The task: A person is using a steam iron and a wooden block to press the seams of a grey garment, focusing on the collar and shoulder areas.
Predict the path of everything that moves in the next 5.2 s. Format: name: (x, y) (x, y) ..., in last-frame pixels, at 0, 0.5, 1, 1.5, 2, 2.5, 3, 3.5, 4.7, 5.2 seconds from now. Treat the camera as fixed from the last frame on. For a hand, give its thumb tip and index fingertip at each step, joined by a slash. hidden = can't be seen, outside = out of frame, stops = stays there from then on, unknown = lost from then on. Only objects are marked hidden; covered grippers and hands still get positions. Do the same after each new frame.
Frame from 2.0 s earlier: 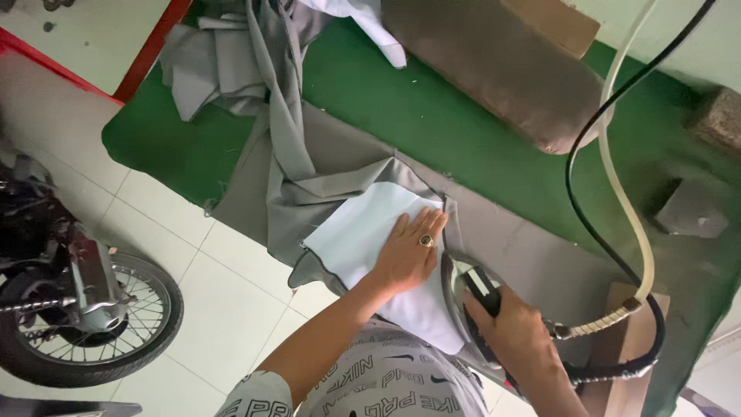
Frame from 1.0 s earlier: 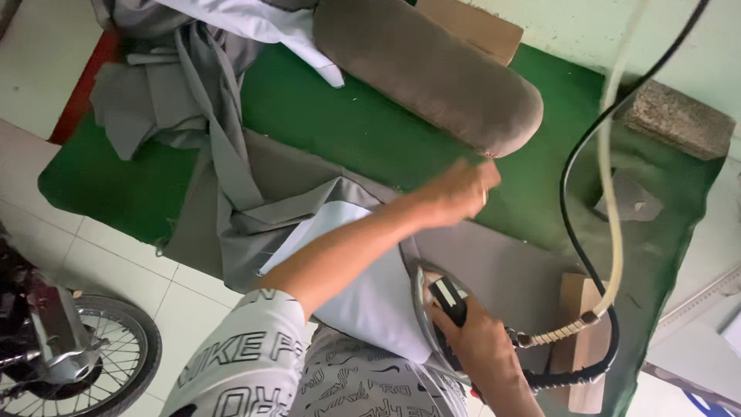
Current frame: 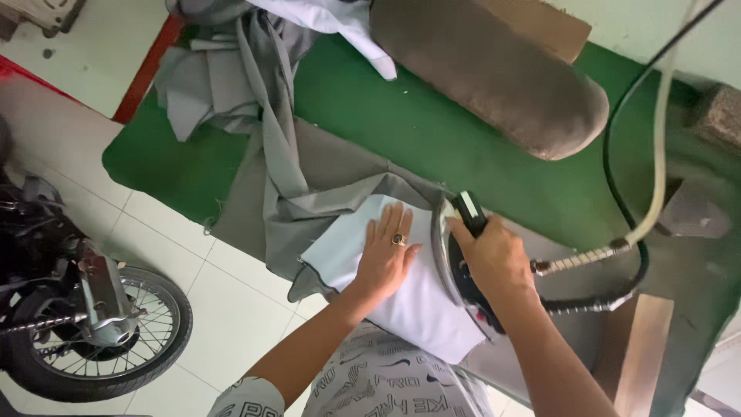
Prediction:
steam iron with black handle: (472, 261) (461, 227) (480, 274) (505, 333) (523, 368) (462, 344) (444, 326) (414, 266) (500, 379) (514, 403)
light wooden pressing block: (634, 357) (634, 357) (634, 357) (634, 357) (634, 357) (634, 357) (634, 357) (634, 357) (634, 357) (552, 275)
left hand: (419, 252)/(411, 218) (431, 295)/(415, 252) (423, 283)/(406, 243) (431, 250)/(446, 224) (442, 251)/(449, 220) (435, 265)/(444, 233) (423, 239)/(441, 217) (382, 201)/(403, 183) (598, 324)/(693, 353) (522, 270)/(578, 267)
right hand: (449, 225)/(483, 243) (435, 198)/(469, 210) (448, 252)/(487, 260) (476, 323)/(511, 330) (497, 366)/(530, 368) (452, 320)/(468, 349) (453, 340)/(446, 299) (415, 226)/(426, 251) (457, 363)/(487, 378) (479, 385)/(502, 401)

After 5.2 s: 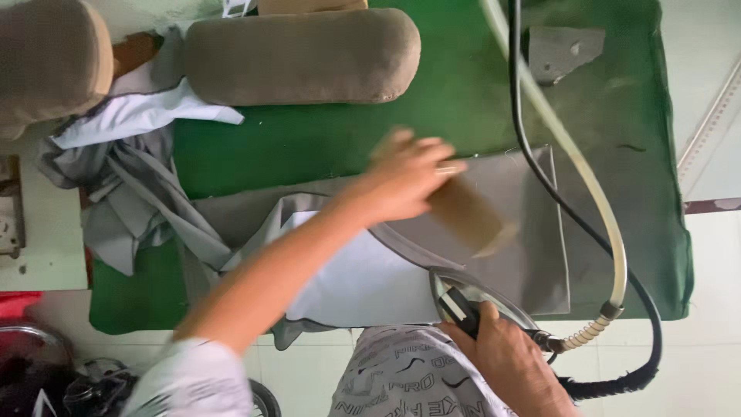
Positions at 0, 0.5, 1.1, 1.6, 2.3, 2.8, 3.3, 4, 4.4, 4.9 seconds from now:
steam iron with black handle: (486, 327) (480, 332) (557, 337) (436, 256) (457, 251) (394, 228) (395, 226) (450, 252) (473, 275) (505, 283)
light wooden pressing block: (449, 195) (364, 231) (428, 274) (342, 218) (330, 199) (311, 187) (310, 190) (324, 187) (350, 186) (374, 214)
left hand: (423, 208)/(464, 173) (347, 246)/(370, 226) (408, 281)/(421, 268) (352, 246)/(323, 210) (343, 223)/(309, 199) (329, 200)/(290, 188) (316, 195)/(291, 188) (331, 212)/(312, 183) (335, 192)/(373, 184) (377, 213)/(393, 214)
right hand: (442, 331)/(480, 331) (438, 327)/(475, 338) (523, 333)/(554, 342) (394, 279)/(427, 265) (428, 280)/(463, 263) (359, 231)/(398, 209) (357, 227)/(402, 213) (417, 270)/(453, 254) (438, 286)/(480, 277) (469, 300)/(511, 287)

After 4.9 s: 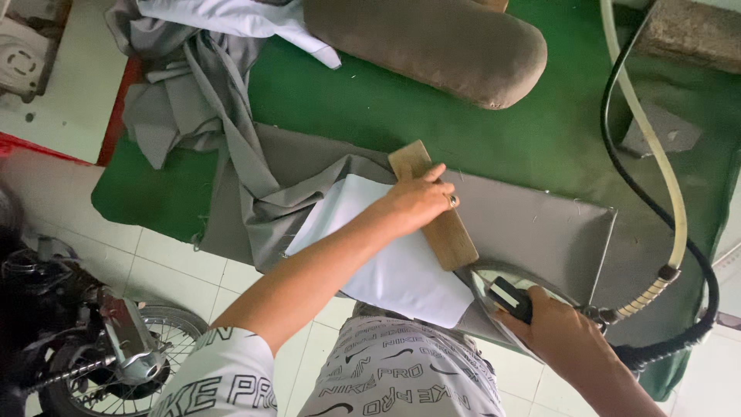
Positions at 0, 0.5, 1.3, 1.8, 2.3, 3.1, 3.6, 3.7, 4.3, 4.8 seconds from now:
steam iron with black handle: (535, 315) (561, 359) (445, 288) (463, 308) (500, 343) (576, 373) (449, 303) (443, 300) (406, 249) (450, 306)
light wooden pressing block: (433, 206) (464, 250) (401, 163) (402, 170) (424, 229) (471, 295) (375, 156) (373, 144) (366, 134) (371, 145)
left hand: (436, 206)/(449, 214) (454, 258)/(482, 246) (394, 167)/(425, 162) (376, 175)/(418, 174) (402, 229)/(439, 225) (459, 295)/(488, 287) (371, 179)/(387, 144) (373, 171)/(383, 133) (366, 159)/(374, 132) (369, 164)/(387, 138)
right hand: (496, 318)/(536, 320) (526, 360)/(563, 369) (420, 259)/(445, 288) (438, 288)/(460, 311) (479, 333)/(505, 349) (564, 362)/(588, 393) (431, 280)/(457, 302) (429, 274)/(450, 295) (406, 213)/(433, 238) (457, 306)/(440, 271)

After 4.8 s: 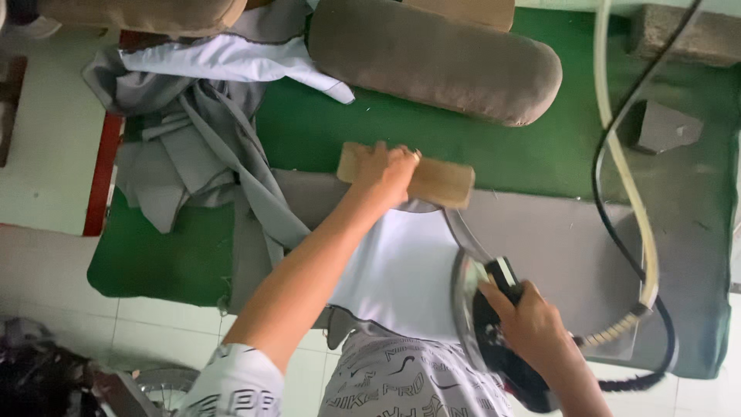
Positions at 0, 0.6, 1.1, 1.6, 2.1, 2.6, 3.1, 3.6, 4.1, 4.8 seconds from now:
steam iron with black handle: (504, 324) (568, 359) (619, 371) (571, 306) (530, 268) (478, 212) (521, 249) (564, 293) (532, 298) (490, 280)
light wooden pressing block: (406, 176) (463, 246) (473, 264) (424, 212) (417, 141) stops
left hand: (398, 193)/(414, 165) (445, 254)/(481, 243) (465, 264)/(479, 260) (421, 237)/(419, 185) (419, 163)/(420, 131) (461, 273)/(432, 240) (515, 339)/(518, 306) (463, 248)/(451, 212) (462, 250)/(457, 216) (441, 225)/(445, 198)
right hand: (510, 322)/(485, 290) (552, 361)/(577, 358) (596, 378)/(616, 367) (539, 308)/(562, 304) (496, 270)/(525, 257) (442, 206)/(474, 196) (489, 248)/(521, 237) (537, 300)/(569, 288) (537, 304)/(514, 289) (465, 262)/(476, 286)

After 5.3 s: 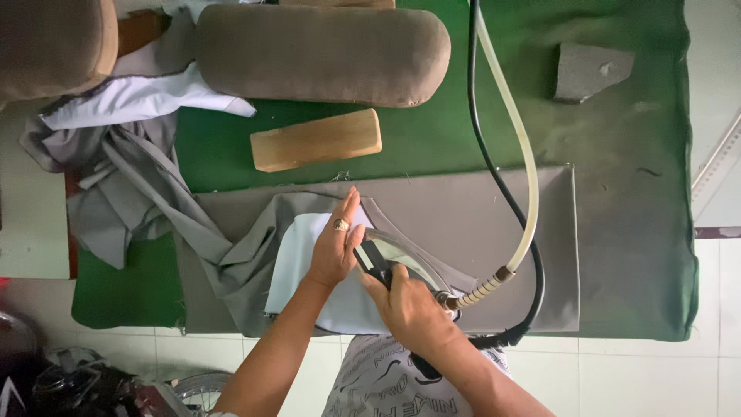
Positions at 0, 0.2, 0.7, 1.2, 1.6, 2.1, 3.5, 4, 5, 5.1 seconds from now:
steam iron with black handle: (403, 284) (405, 288) (450, 312) (481, 330) (445, 295) (400, 255) (445, 281) (468, 304) (510, 323) (516, 325)
light wooden pressing block: (316, 140) (316, 140) (316, 140) (316, 140) (316, 140) (316, 140) (345, 182) (364, 198) (396, 230) (400, 234)
left hand: (357, 232)/(358, 202) (366, 236)/(366, 204) (383, 243)/(376, 209) (383, 245)/(377, 212) (376, 238)/(367, 206) (360, 227)/(350, 194) (337, 193)/(366, 187) (361, 204)/(386, 201) (393, 249)/(420, 227) (406, 246)/(419, 234)
right hand: (369, 287)/(393, 292) (373, 284)/(398, 304) (427, 335)/(428, 325) (486, 360)/(458, 347) (461, 306)/(422, 294) (377, 245)/(405, 259) (446, 290)/(418, 275) (460, 310)/(481, 313) (515, 338)/(513, 333) (515, 338)/(518, 331)

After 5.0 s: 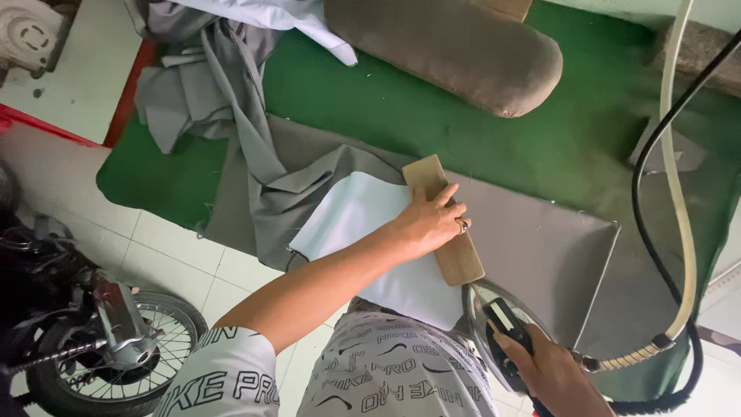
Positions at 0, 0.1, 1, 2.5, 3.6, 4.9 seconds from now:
steam iron with black handle: (513, 342) (517, 346) (538, 374) (610, 158) stops
light wooden pressing block: (443, 220) (446, 225) (460, 254) (502, 294) (451, 214) (455, 270)
left hand: (433, 237)/(465, 227) (447, 238)/(461, 233) (448, 270)/(476, 257) (515, 305)/(527, 289) (441, 276)/(427, 237) (421, 239)/(415, 207)
right hand: (516, 355)/(512, 351) (514, 356)/(515, 352) (534, 376)/(547, 384) (591, 239)/(618, 243) (435, 223)/(438, 196) (435, 279)/(426, 257)

